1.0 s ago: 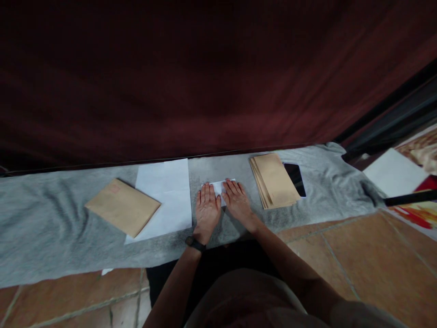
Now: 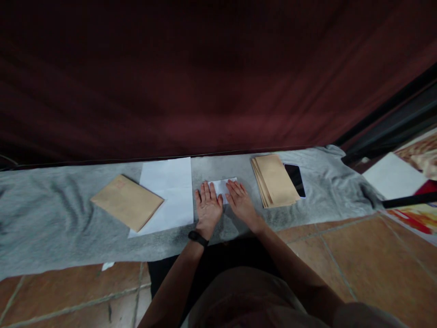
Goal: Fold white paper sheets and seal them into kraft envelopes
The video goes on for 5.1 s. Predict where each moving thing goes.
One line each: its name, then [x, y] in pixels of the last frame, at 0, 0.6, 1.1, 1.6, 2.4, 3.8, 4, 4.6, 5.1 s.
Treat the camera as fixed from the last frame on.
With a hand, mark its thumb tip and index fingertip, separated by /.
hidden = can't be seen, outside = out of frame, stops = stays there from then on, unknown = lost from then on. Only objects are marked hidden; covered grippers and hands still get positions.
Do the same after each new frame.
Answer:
left hand: [219, 197]/[211, 184] [219, 197]/[212, 184] [220, 198]/[213, 185] [226, 200]/[220, 187] [217, 203]/[210, 188] [233, 200]/[228, 187] [231, 199]/[225, 185] [223, 198]/[216, 185] [221, 200]/[215, 186]
right hand: [228, 196]/[226, 186] [228, 196]/[227, 186] [229, 195]/[231, 184] [231, 195]/[231, 184] [236, 194]/[237, 183] [233, 202]/[229, 190] [232, 201]/[229, 190] [231, 201]/[229, 190] [224, 196]/[222, 186]

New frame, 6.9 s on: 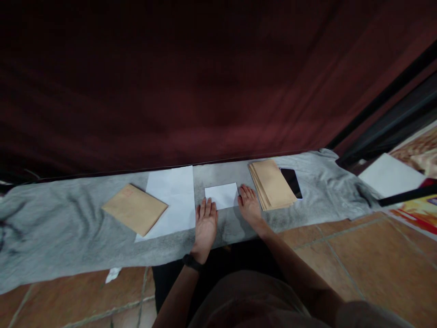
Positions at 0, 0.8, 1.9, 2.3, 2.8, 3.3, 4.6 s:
left hand: [214, 214]/[216, 204] [215, 214]/[214, 203] [211, 206]/[207, 203] [210, 211]/[206, 202] [216, 213]/[217, 203] [223, 222]/[221, 206] [219, 218]/[216, 206]
right hand: [240, 198]/[239, 189] [236, 197]/[236, 199] [237, 198]/[236, 190] [238, 199]/[237, 189] [229, 208]/[224, 199] [227, 219]/[224, 205] [230, 216]/[227, 203]

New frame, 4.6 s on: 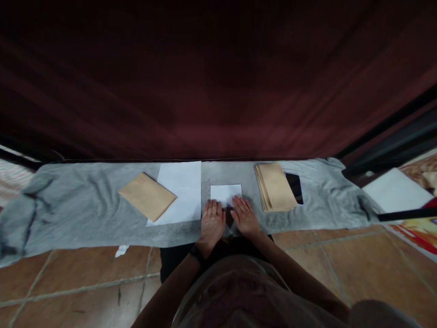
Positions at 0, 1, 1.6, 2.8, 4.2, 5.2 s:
left hand: [223, 214]/[220, 202] [225, 212]/[218, 197] [231, 204]/[230, 193] [225, 204]/[216, 193] [226, 217]/[224, 204] [227, 210]/[229, 198]
right hand: [233, 213]/[232, 201] [237, 208]/[240, 196] [231, 206]/[228, 195] [236, 202]/[240, 190] [233, 215]/[232, 203] [231, 208]/[229, 198]

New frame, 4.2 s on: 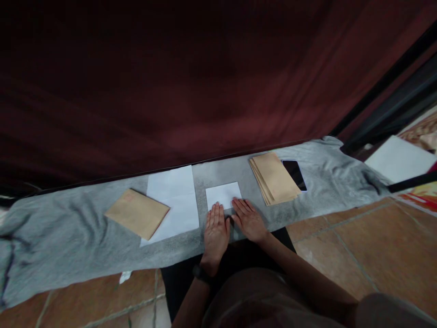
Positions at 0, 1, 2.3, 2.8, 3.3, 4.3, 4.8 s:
left hand: [226, 220]/[222, 206] [226, 212]/[226, 198] [223, 209]/[214, 197] [225, 206]/[222, 193] [225, 204]/[215, 193] [221, 206]/[211, 195] [221, 206]/[211, 194]
right hand: [233, 216]/[231, 204] [230, 209]/[226, 198] [234, 204]/[234, 192] [229, 202]/[227, 192] [231, 200]/[233, 188] [224, 200]/[222, 191] [227, 198]/[228, 188]

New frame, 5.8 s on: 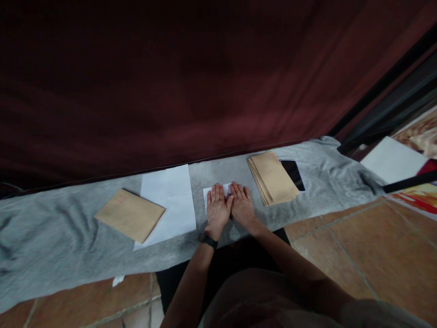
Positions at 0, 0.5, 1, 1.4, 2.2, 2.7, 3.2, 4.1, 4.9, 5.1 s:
left hand: [230, 197]/[221, 188] [224, 199]/[211, 188] [220, 200]/[208, 190] [218, 202]/[215, 190] [217, 201]/[206, 192] [217, 205]/[206, 194] [229, 205]/[223, 194] [224, 201]/[216, 189] [219, 208]/[207, 197] [219, 213]/[207, 199]
right hand: [231, 198]/[230, 187] [229, 198]/[230, 187] [229, 197]/[232, 186] [222, 201]/[218, 193] [231, 199]/[232, 187] stops

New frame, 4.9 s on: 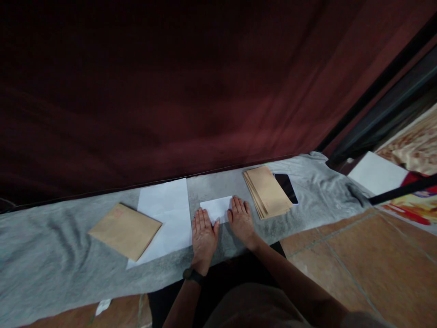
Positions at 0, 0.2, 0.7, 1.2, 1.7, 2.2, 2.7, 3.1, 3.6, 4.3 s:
left hand: [217, 222]/[205, 210] [216, 226]/[205, 213] [217, 231]/[208, 216] [230, 228]/[223, 213] [226, 234]/[216, 218] [224, 234]/[218, 217] [227, 237]/[221, 220] [228, 238]/[219, 221] [227, 239]/[224, 222] [226, 238]/[216, 221]
right hand: [229, 212]/[232, 200] [229, 212]/[231, 199] [225, 221]/[222, 209] [232, 223]/[229, 210] [235, 224]/[234, 210] [233, 225]/[230, 212] [235, 229]/[231, 215] [237, 230]/[234, 215] [230, 233]/[224, 220] [237, 231]/[234, 217]

